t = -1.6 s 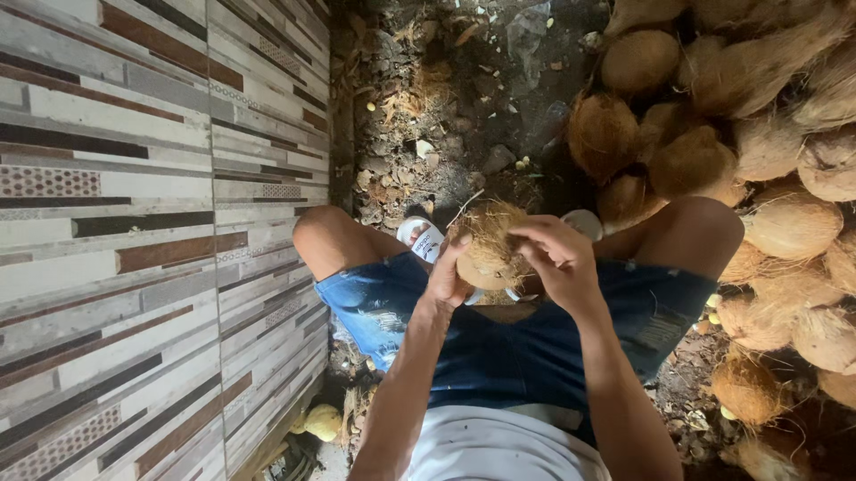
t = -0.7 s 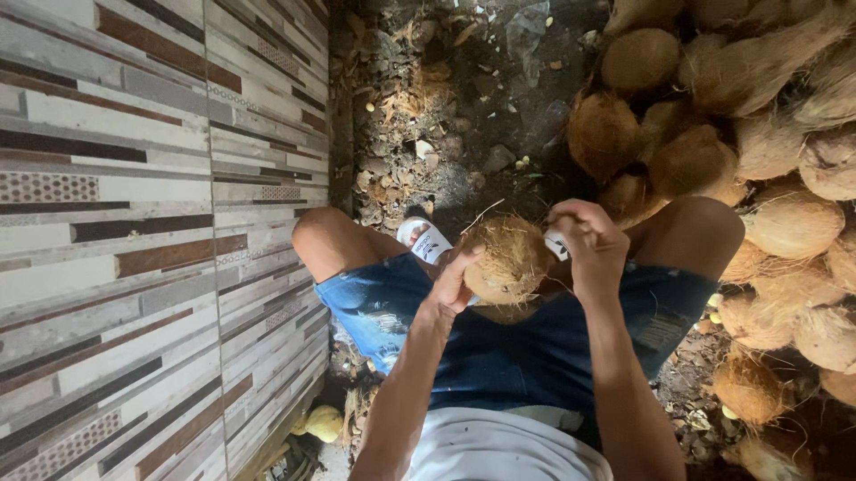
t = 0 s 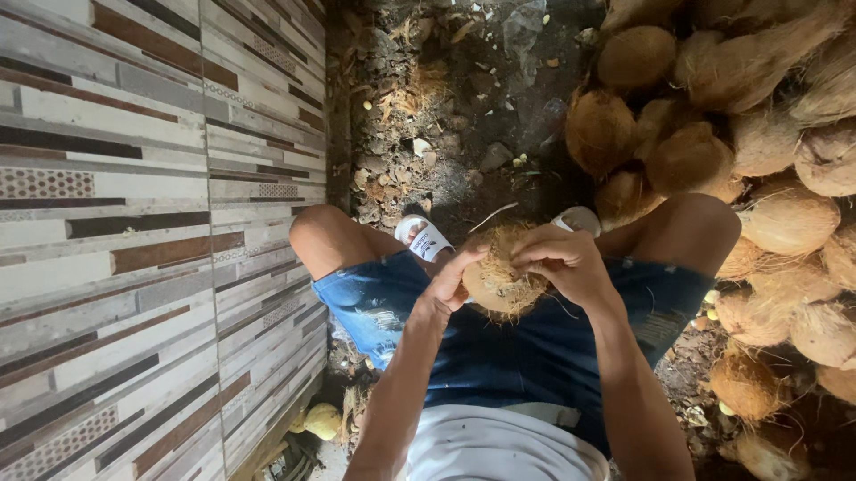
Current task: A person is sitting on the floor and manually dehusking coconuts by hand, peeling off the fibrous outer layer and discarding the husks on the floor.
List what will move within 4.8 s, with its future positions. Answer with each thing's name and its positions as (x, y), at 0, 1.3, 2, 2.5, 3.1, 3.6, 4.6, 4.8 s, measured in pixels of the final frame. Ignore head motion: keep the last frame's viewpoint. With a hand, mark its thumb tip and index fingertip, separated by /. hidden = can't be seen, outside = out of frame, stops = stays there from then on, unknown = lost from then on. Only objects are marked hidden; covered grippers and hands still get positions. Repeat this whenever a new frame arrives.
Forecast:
brown fibrous coconut: (504, 269) (490, 241) (491, 245) (496, 250) (492, 243) (494, 248) (497, 249) (502, 240)
left hand: (488, 251)/(495, 252) (460, 226)/(484, 227) (466, 236)/(478, 231) (470, 240)/(479, 237) (465, 234)/(473, 228) (470, 243)/(469, 226) (475, 236)/(463, 215) (477, 236)/(461, 221)
right hand: (513, 264)/(509, 264) (524, 231)/(526, 208) (517, 252)/(519, 230) (534, 231)/(528, 232) (520, 240)/(532, 230) (528, 240)/(538, 275) (530, 236)/(545, 273) (540, 222)/(554, 263)

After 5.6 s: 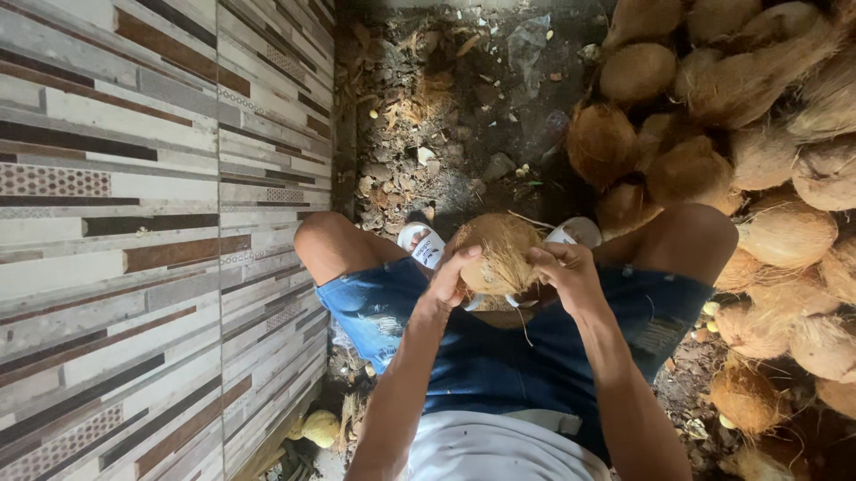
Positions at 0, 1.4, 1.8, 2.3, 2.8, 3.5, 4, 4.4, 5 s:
brown fibrous coconut: (496, 254) (493, 246) (488, 248) (491, 244) (484, 242) (486, 240) (495, 246) stops
left hand: (481, 253)/(471, 240) (471, 237)/(455, 221) (490, 259)/(471, 216) (467, 238)/(448, 219) (450, 231)/(461, 220) (462, 235)/(454, 218) (457, 237)/(483, 228) (466, 244)/(483, 236) (469, 253)/(468, 235)
right hand: (531, 247)/(533, 271) (538, 239)/(542, 263) (512, 247)/(540, 284) (538, 236)/(542, 265) (536, 230)/(529, 214) (519, 240)/(530, 270) (557, 242)/(553, 256) (542, 216)/(542, 214) (534, 241)/(531, 222)

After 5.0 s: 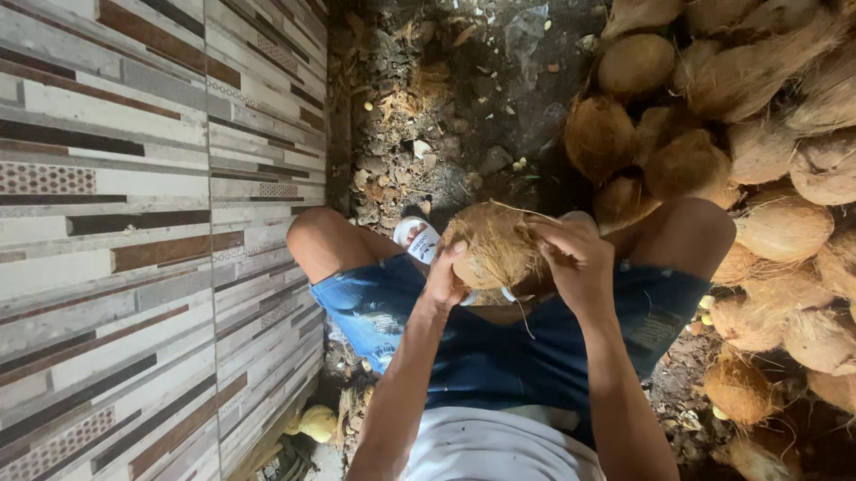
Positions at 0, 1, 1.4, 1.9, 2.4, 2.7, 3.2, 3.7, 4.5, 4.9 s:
tuft of coconut husk fibers: hidden hidden (558, 238) (560, 229) (549, 243) (580, 220) (544, 244) (548, 241) (555, 237) (575, 228)
left hand: (468, 249)/(466, 231) (463, 246)/(473, 234) (465, 235)/(481, 224) (462, 233)/(480, 226) (467, 241)/(469, 227) (459, 244)/(474, 237) (460, 238)/(470, 229) (460, 232)/(469, 224) (472, 237)/(488, 240) (470, 235)/(485, 238)
right hand: (535, 239)/(532, 220) (535, 235)/(535, 235) (574, 224)/(573, 228) (571, 221)/(578, 213) (533, 236)/(541, 213) (600, 205)/(596, 205) (547, 242)/(547, 220) (507, 256)/(504, 241) (570, 218)/(557, 225) (606, 217)/(596, 217)

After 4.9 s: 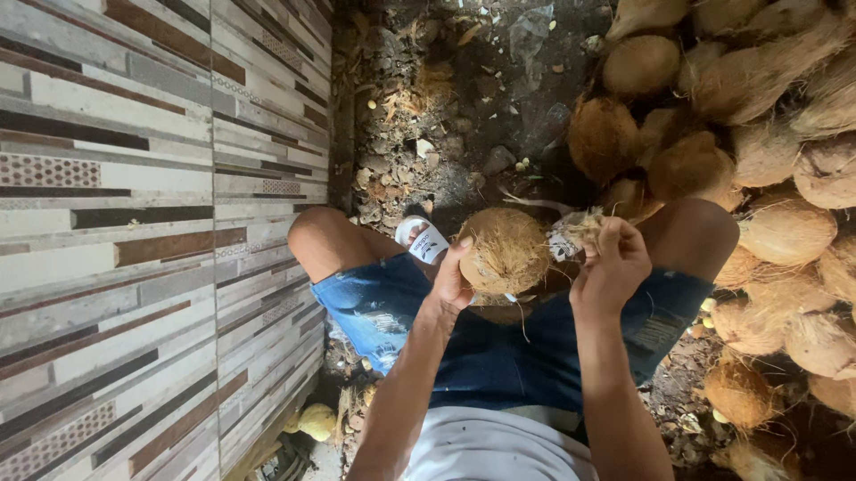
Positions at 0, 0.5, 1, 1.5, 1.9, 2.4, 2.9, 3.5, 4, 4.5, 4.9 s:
brown fibrous coconut: (503, 251) (498, 243) (504, 249) (503, 238) (504, 243) (504, 245) (501, 243) (500, 245) (490, 240) (492, 241) (497, 246)
left hand: (474, 235)/(488, 238) (477, 231)/(493, 232) (473, 233)/(489, 236) (481, 223)/(493, 229) (483, 224)/(489, 233) (480, 224)/(498, 231) (475, 223)/(496, 227) (475, 224)/(497, 229) (466, 224)/(476, 225) (474, 225)/(465, 219) (476, 233)/(471, 227)
right hand: (611, 218)/(601, 217) (519, 254)/(521, 248) (542, 237)/(548, 234) (521, 253)/(527, 234) (520, 237)/(524, 243) (529, 228)/(535, 227) (517, 232)/(518, 232) (528, 231)/(541, 223) (518, 234)/(519, 225) (518, 231)/(525, 233) (532, 224)/(532, 246)

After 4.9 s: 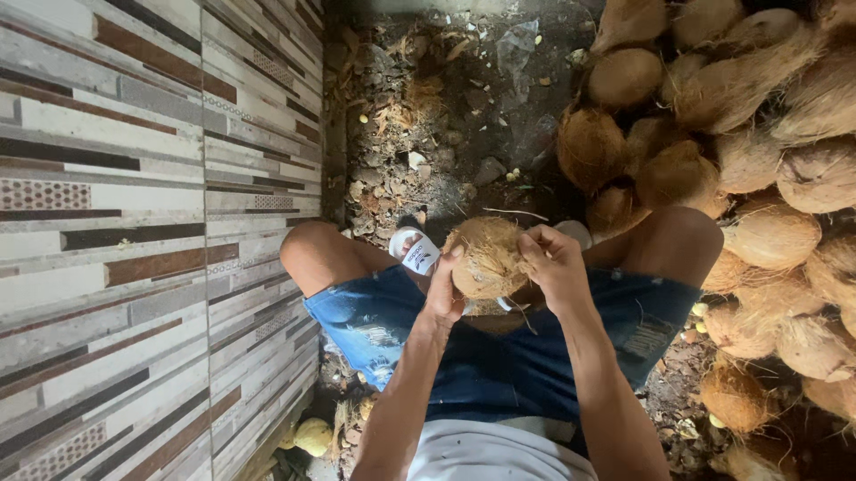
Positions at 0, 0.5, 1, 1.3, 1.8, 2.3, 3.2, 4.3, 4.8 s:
left hand: (466, 245)/(462, 238) (456, 246)/(447, 234) (460, 242)/(452, 229) (465, 250)/(452, 235) (466, 248)/(453, 236) (456, 255)/(469, 244) (458, 258)/(464, 246) (442, 240)/(472, 236) (451, 248)/(478, 245)
right hand: (520, 236)/(520, 258) (520, 242)/(518, 255) (517, 244)/(532, 283) (532, 251)/(542, 288) (516, 252)/(524, 286) (507, 269)/(534, 307) (503, 273)/(521, 306) (540, 248)/(538, 264) (600, 218)/(602, 221)

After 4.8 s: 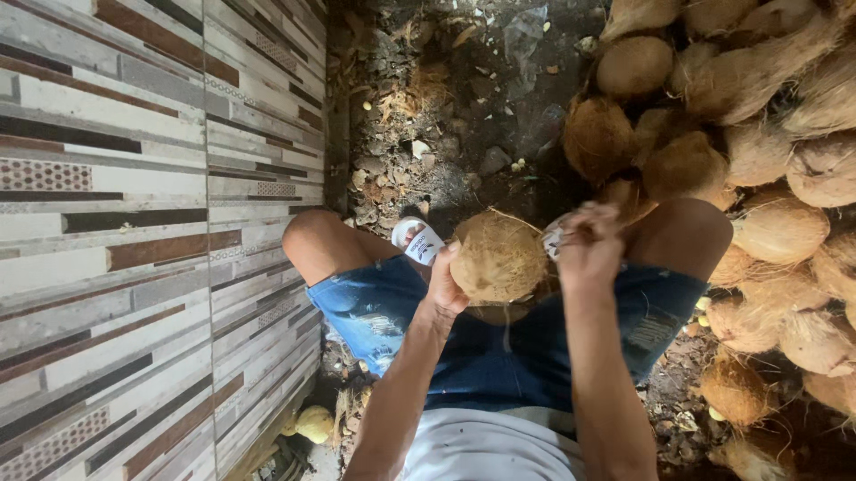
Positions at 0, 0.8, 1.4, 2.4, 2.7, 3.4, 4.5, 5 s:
left hand: (457, 237)/(483, 235) (467, 226)/(467, 227) (477, 236)/(470, 232) (478, 230)/(470, 230) (477, 230)/(472, 229) (483, 245)/(477, 238) stops
right hand: (609, 210)/(611, 212) (512, 258)/(509, 239) (517, 263)/(524, 260) (535, 236)/(535, 233) (517, 264)/(513, 243) (528, 245)/(523, 250) (527, 241)/(525, 250) (534, 236)/(525, 242)

